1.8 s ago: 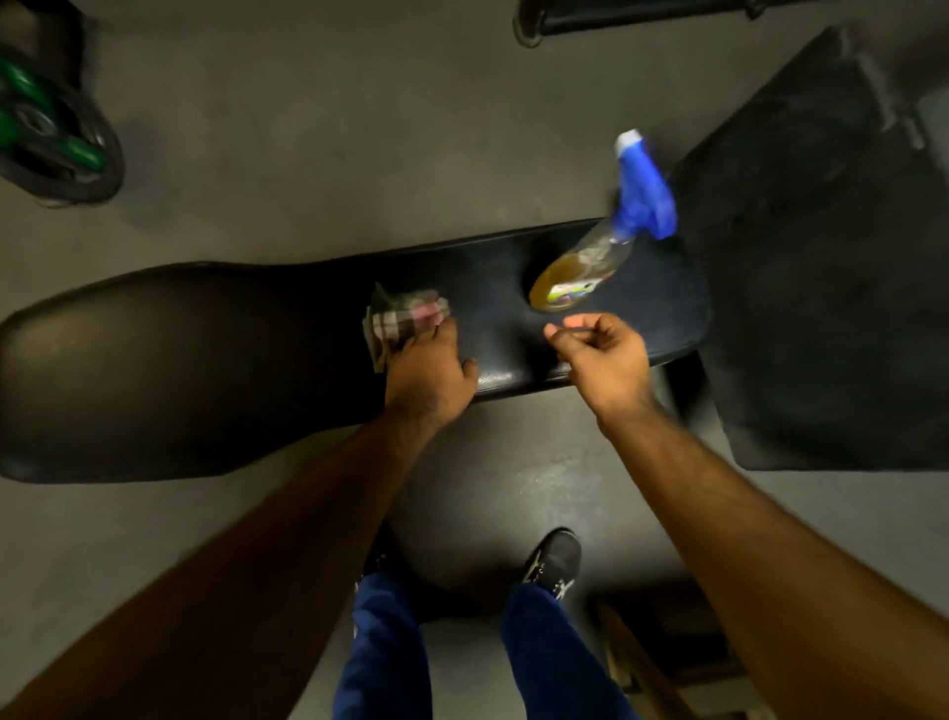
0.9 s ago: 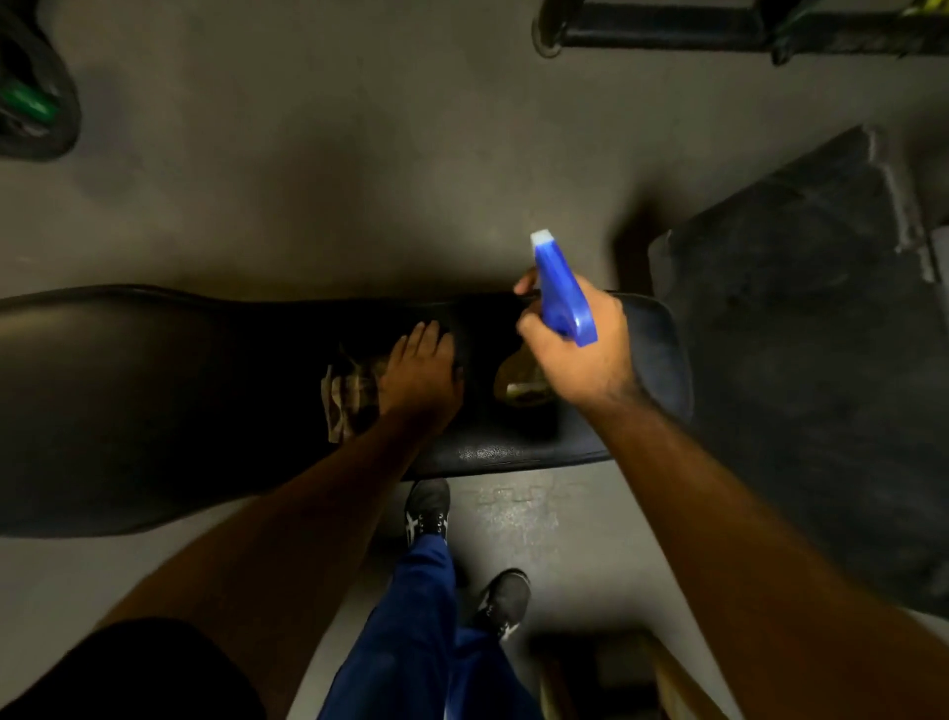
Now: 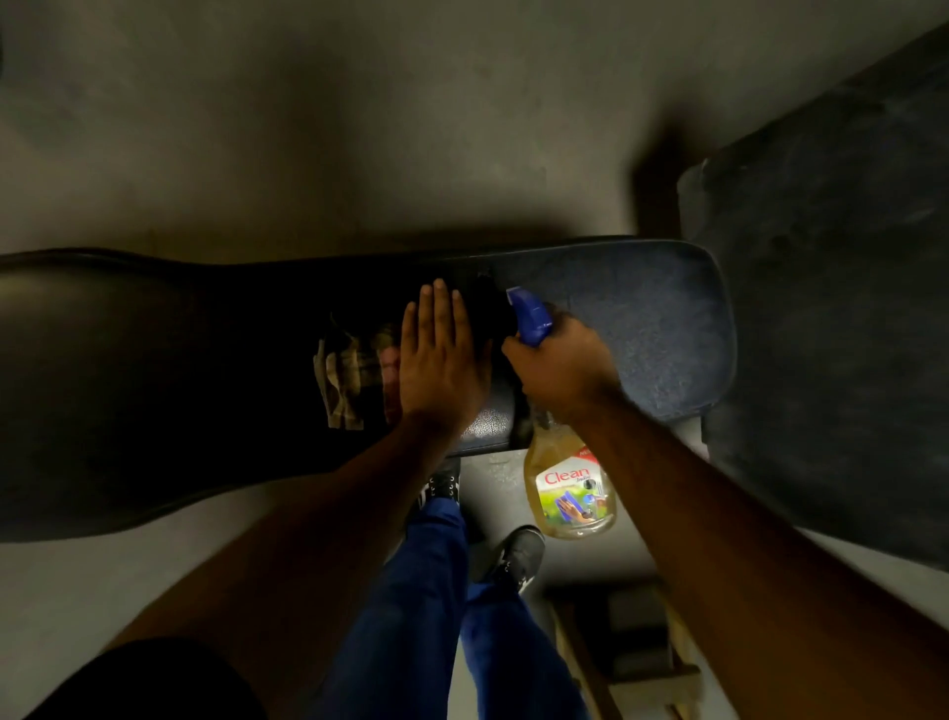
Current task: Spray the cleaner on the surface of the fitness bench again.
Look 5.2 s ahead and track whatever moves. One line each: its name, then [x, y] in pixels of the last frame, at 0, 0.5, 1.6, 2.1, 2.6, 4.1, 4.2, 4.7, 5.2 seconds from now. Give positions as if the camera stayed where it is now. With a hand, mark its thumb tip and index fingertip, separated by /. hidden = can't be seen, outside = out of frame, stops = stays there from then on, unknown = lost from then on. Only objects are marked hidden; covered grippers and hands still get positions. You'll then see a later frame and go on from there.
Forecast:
spray bottle with blue trigger head: [556, 423] [643, 411] [722, 483] [670, 547] [612, 522] [488, 502] [482, 508] [421, 548] [130, 422]
left hand: [482, 342]/[448, 294] [574, 349]/[550, 304] [621, 352]/[596, 303] [605, 360]/[593, 310] [531, 381]/[526, 335] [403, 394]/[390, 340] [403, 394]/[391, 341] [390, 494]/[402, 439] [231, 454]/[245, 380]
right hand: [503, 338]/[515, 336] [618, 310]/[627, 322] [724, 388]/[731, 409] [663, 455]/[672, 473] [598, 433]/[609, 445] [468, 400]/[486, 429] [457, 408]/[477, 433] [404, 480]/[414, 468] [57, 448]/outside

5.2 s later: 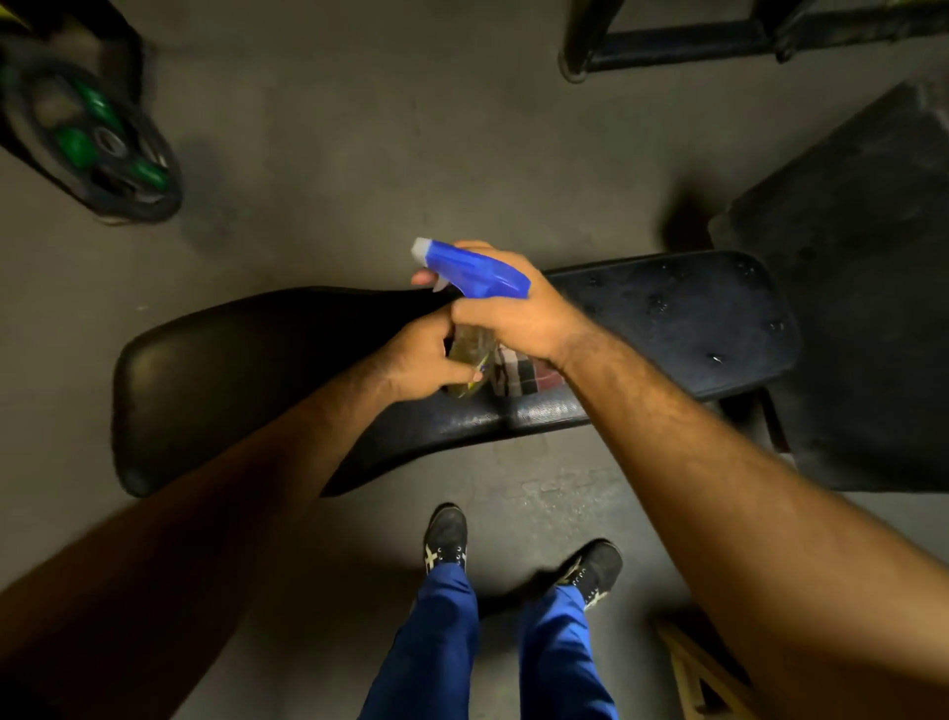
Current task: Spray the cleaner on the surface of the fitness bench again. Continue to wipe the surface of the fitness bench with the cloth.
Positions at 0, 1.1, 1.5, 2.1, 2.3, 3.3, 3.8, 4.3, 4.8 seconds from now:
spray bottle with blue trigger head: [473, 316] [456, 323] [451, 311] stops
folded plaid cloth: [522, 371] [522, 371] [507, 351] [547, 337] [564, 305] [558, 317] [606, 355] [599, 364] [609, 283]
left hand: [475, 377]/[478, 330] [476, 361]/[426, 352] [501, 396]/[495, 397] [526, 382]/[503, 354] [524, 370]/[502, 344] [512, 356]/[498, 331] [544, 351]/[533, 324] [564, 326]/[548, 301] [562, 325]/[548, 301]
right hand: [457, 317]/[421, 275] [503, 350]/[504, 293] [510, 356]/[507, 328] [533, 351]/[523, 318] [548, 315]/[540, 288] [545, 332]/[540, 299] [598, 364]/[589, 331] [596, 372]/[579, 344] [597, 286]/[589, 264]

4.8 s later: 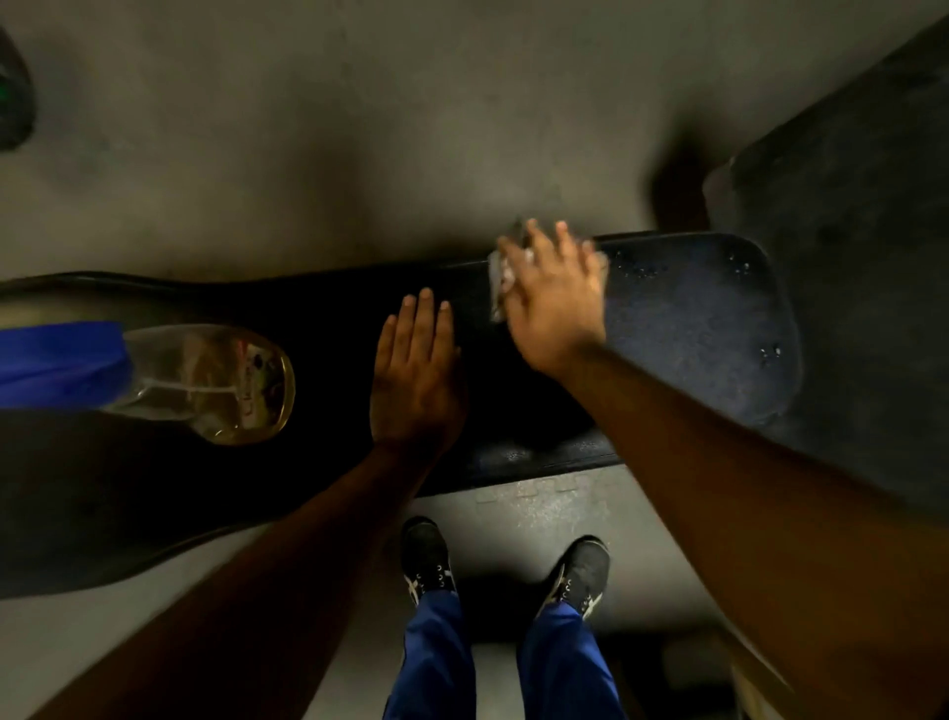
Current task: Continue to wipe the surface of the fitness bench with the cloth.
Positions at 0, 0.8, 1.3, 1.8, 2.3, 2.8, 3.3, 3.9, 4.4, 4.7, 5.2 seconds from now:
folded plaid cloth: [541, 275] [617, 391] [602, 329] [645, 284] [726, 262] [729, 377] [737, 340] [747, 247] [760, 331] [738, 370] [643, 355]
left hand: [449, 347]/[436, 306] [518, 335]/[500, 300] [532, 324]/[509, 284] [594, 323]/[569, 288] [629, 320]/[610, 281] [636, 318]/[615, 283] [659, 322]/[642, 283] [657, 324]/[639, 283] [657, 325]/[642, 283] [636, 318]/[627, 284] [563, 345]/[540, 301]
right hand: [509, 287]/[505, 249] [598, 406]/[576, 361] [580, 360]/[550, 322] [627, 312]/[603, 266] [693, 283]/[686, 239] [715, 387]/[705, 337] [723, 359]/[703, 308] [724, 254]/[714, 215] [737, 352]/[725, 299] [718, 390]/[713, 334] [618, 382]/[606, 329]

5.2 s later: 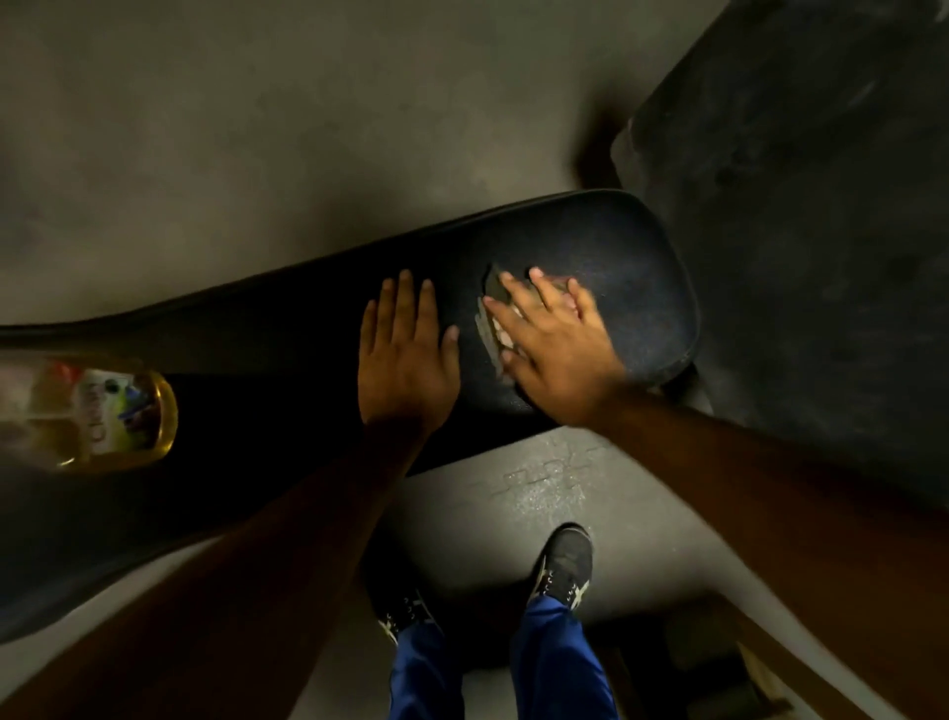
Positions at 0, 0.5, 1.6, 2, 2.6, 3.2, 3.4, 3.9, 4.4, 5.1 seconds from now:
spray bottle with blue trigger head: [77, 414] [77, 414] [77, 414] [77, 414] [77, 414] [77, 414] [77, 414] [77, 414] [56, 304] outside
folded plaid cloth: [526, 322] [480, 247] [468, 376] [415, 346] [340, 300] [326, 371] [346, 366] [301, 400] [200, 338] [174, 416]
left hand: [446, 325]/[417, 285] [431, 324]/[409, 289] [330, 394]/[316, 350] [307, 392]/[278, 350] [296, 391]/[263, 355] [281, 456]/[252, 414] [263, 467]/[241, 424] [126, 479]/[10, 468] [17, 420]/outside outside
right hand: [508, 353]/[491, 302] [454, 263]/[440, 230] [456, 394]/[443, 346] [388, 377]/[382, 317] [307, 332]/[310, 282] [319, 406]/[288, 365] [314, 406]/[316, 346] [281, 419]/[269, 364] [182, 358]/[162, 314] [135, 469]/[136, 390]

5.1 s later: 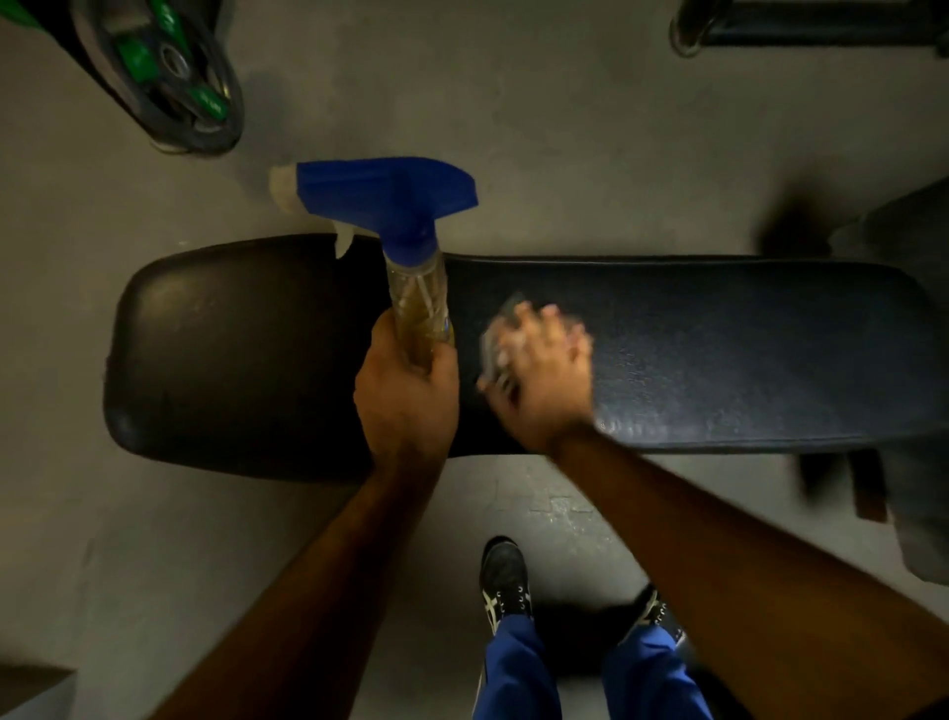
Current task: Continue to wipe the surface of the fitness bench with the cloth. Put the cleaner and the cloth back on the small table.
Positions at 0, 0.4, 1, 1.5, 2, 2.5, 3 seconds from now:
spray bottle with blue trigger head: [412, 264] [472, 292] [676, 301] hidden hidden outside outside
folded plaid cloth: [528, 346] [552, 401] [709, 443] outside outside outside outside
left hand: [443, 338]/[406, 306] [491, 357]/[460, 326] [645, 398]/[606, 361] outside outside outside outside
right hand: [486, 378]/[500, 317] [527, 433]/[520, 380] [713, 447]/[700, 400] outside outside outside outside

